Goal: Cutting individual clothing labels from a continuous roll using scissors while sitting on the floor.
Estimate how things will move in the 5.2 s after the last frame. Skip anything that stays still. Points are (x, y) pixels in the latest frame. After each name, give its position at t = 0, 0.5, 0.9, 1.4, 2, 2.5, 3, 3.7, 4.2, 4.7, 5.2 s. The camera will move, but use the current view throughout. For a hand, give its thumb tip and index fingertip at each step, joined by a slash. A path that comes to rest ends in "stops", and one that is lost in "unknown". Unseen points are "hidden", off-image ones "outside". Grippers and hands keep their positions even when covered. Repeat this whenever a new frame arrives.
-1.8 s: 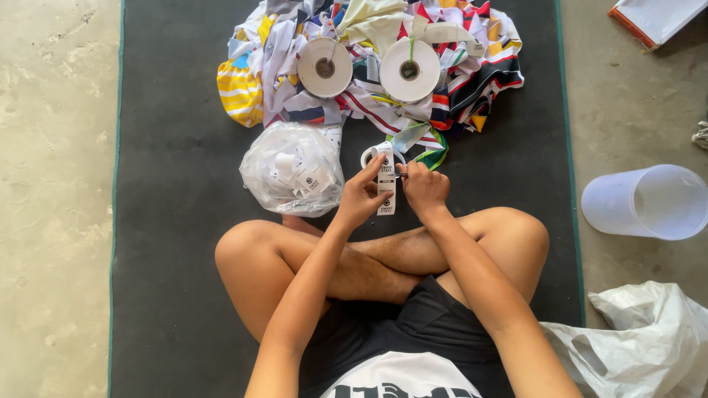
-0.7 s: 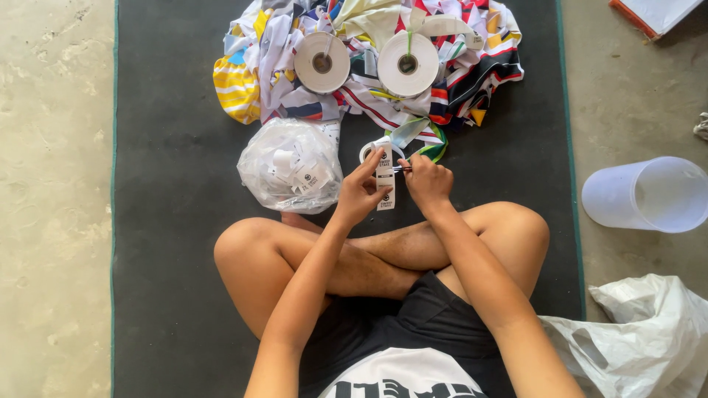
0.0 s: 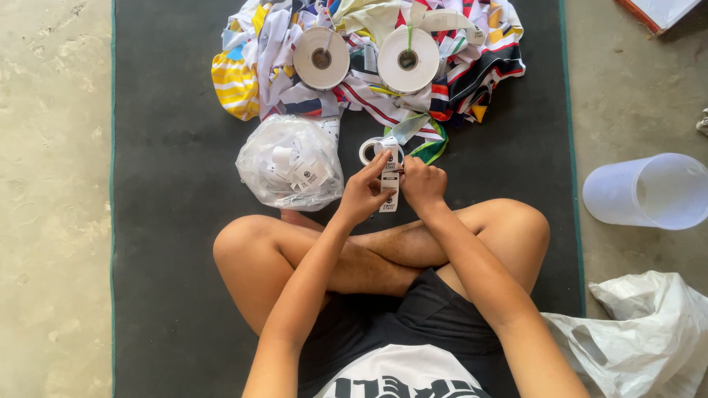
red-handled thread snips: (400, 170) (400, 171) (399, 171) (399, 171) (398, 170) (406, 165) (416, 166) (410, 166) (420, 168) stops
white printed label strip: (391, 161) (391, 160) (391, 159) (390, 157) (388, 153) (384, 150) (393, 154) stops
cut white clothing label: hidden hidden hidden hidden (390, 192) (390, 190) (393, 196) (381, 179) (380, 172) (382, 169) (379, 165)
left hand: (391, 192)/(389, 151) (392, 193)/(390, 151) (393, 192)/(390, 151) (392, 192)/(390, 151) (392, 192)/(388, 151) (392, 189)/(380, 144) (398, 194)/(390, 148) (383, 175)/(373, 143) (382, 166)/(370, 138) (385, 170)/(386, 160) (377, 164)/(372, 145)
right hand: (403, 170)/(410, 171) (405, 171)/(408, 171) (406, 172)/(408, 171) (405, 171)/(409, 172) (397, 163)/(409, 172) (408, 167)/(414, 171) (387, 168)/(390, 169) (396, 165)/(398, 159) (392, 174)/(387, 172) (393, 168)/(390, 165) (391, 168)/(385, 166)

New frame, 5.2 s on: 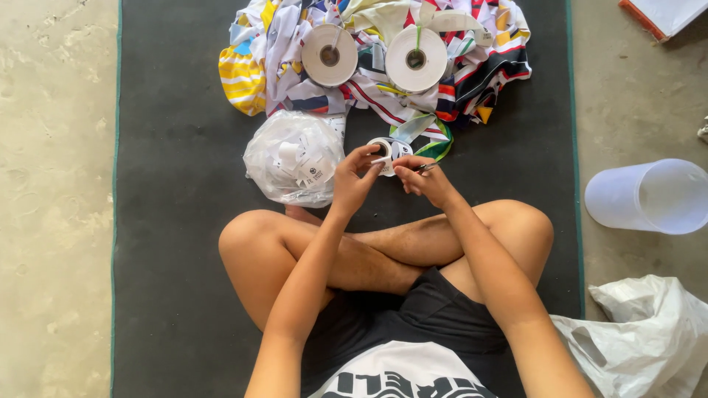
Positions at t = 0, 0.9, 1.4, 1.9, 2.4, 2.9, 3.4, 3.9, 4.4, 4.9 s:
red-handled thread snips: (424, 168) (423, 169) (429, 164) (437, 159) (435, 160) (433, 159) (430, 158) (435, 160) (426, 163) (415, 159)
white printed label strip: (402, 150) (402, 150) (399, 159) (401, 159) (402, 159) (401, 159) (400, 157) (399, 161) (398, 166) (395, 175)
cut white clothing label: (384, 165) (383, 171) (304, 149) hidden hidden hidden hidden hidden hidden hidden
left hand: (383, 163)/(378, 144) (380, 165)/(378, 149) (297, 144)/(291, 136) (322, 166)/(318, 156) (335, 192)/(309, 162) (335, 179)/(312, 160) (345, 176)/(338, 162) (387, 202)/(387, 188) (385, 217)/(380, 202) (380, 173)/(380, 166)
right hand: (396, 168)/(390, 165) (394, 174)/(395, 173) (403, 161)/(404, 162) (413, 154)/(414, 155) (412, 154)/(414, 156) (411, 154)/(413, 156) (410, 155)/(411, 155) (412, 160)/(413, 160) (404, 168)/(407, 167) (414, 159)/(411, 151)

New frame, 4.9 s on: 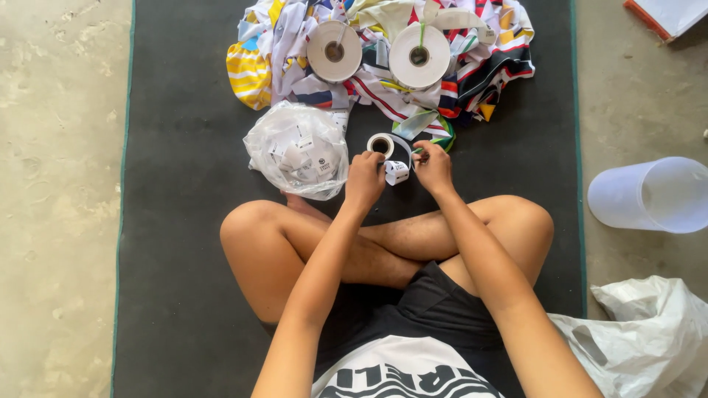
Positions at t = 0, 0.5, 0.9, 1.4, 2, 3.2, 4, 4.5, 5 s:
red-handled thread snips: (418, 154) (425, 165) (441, 176) (517, 249) (520, 264) (406, 183) (434, 163) (486, 126) (469, 136)
small label roll: (381, 146) (376, 151) (374, 134) (368, 113) (360, 106) stops
white printed label strip: (398, 169) (412, 154) (422, 155) (443, 168) (451, 170) (363, 176) (398, 166) (432, 153) (423, 153)
left hand: (383, 166)/(383, 160) (393, 148)/(374, 158) (389, 128)/(366, 140) (383, 103)/(364, 120) (392, 120)/(380, 132) (347, 146)/(376, 158) (414, 192)/(414, 180) (408, 191)/(413, 188) (407, 194)/(410, 173)
right hand: (417, 154)/(414, 146) (428, 166)/(424, 155) (449, 179)/(448, 178) (504, 230)/(502, 236) (523, 234)/(512, 232) (395, 181)/(393, 183) (409, 160)/(417, 158) (457, 124)/(462, 129) (442, 131)/(448, 138)

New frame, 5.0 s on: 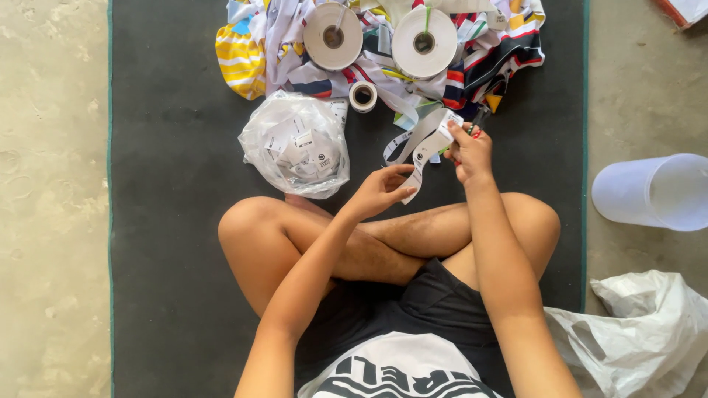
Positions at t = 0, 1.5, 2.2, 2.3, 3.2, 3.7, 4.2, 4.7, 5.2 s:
red-handled thread snips: (477, 126) (453, 144) (424, 159) (435, 162) (424, 183) (422, 178) (417, 185) (426, 158) (429, 154)
white printed label strip: (430, 146) (421, 156) (392, 152) (392, 152) (396, 157) (390, 151) stops
left hand: (414, 190)/(417, 168) (407, 207)/(419, 166) (393, 184)/(390, 131) (394, 182)/(393, 130) (400, 174)/(397, 143) (389, 163)/(384, 136) (385, 161)/(379, 135) (383, 165)/(377, 136) (390, 174)/(386, 138)
right hand: (449, 121)/(455, 128) (435, 140)/(440, 141) (412, 156)/(412, 155) (418, 158)/(410, 163) (412, 156)/(405, 169) (406, 178)/(410, 176) (413, 198)/(415, 194) (425, 166)/(429, 148) (430, 159)/(431, 138)

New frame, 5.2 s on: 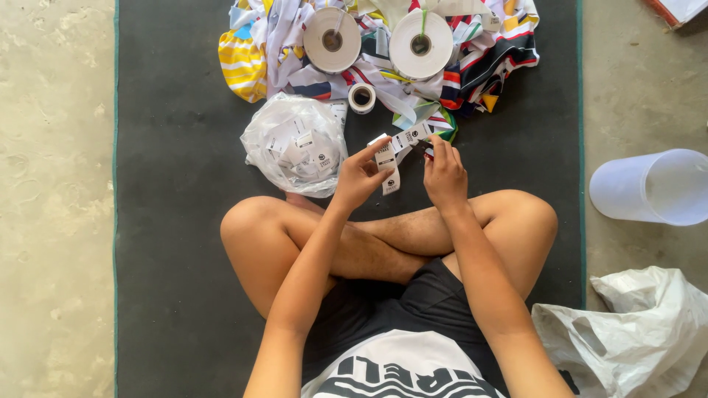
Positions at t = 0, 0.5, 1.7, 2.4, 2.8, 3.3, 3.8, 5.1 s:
left hand: (390, 172)/(386, 137) (390, 171)/(386, 137) (403, 185)/(399, 139) stops
right hand: (430, 157)/(430, 137) (434, 150)/(432, 128) (427, 150)/(420, 132) (424, 151)/(415, 134) stops

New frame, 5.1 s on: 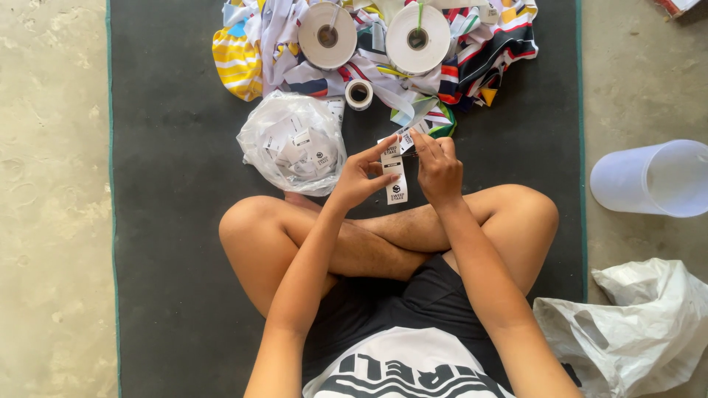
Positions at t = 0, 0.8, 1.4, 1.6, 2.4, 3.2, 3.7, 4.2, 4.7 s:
red-handled thread snips: (415, 155) (407, 158) (407, 158) (428, 150) (456, 133) (449, 135) (418, 161) (425, 172) (419, 191)
white printed label strip: (396, 147) (398, 148) (398, 147) (403, 141) (405, 141) (405, 142) (395, 158) (395, 164) (377, 163)
cut white clothing label: hidden (397, 182) (397, 184) (395, 183) (369, 166) hidden hidden hidden hidden
left hand: (398, 177)/(395, 134) (400, 179)/(398, 136) (400, 180)/(398, 135) (398, 178)/(394, 132) (368, 161)/(365, 123) (391, 174)/(390, 155) (409, 186)/(402, 147) (394, 168)/(386, 134) (362, 153)/(352, 127)
right hand: (422, 148)/(410, 130) (417, 152)/(404, 132) (415, 152)/(403, 134) (423, 145)/(420, 133) (429, 143)/(438, 143) (422, 145)/(431, 144) (400, 175)/(404, 169) (413, 190)/(412, 183) (413, 209)/(414, 204)

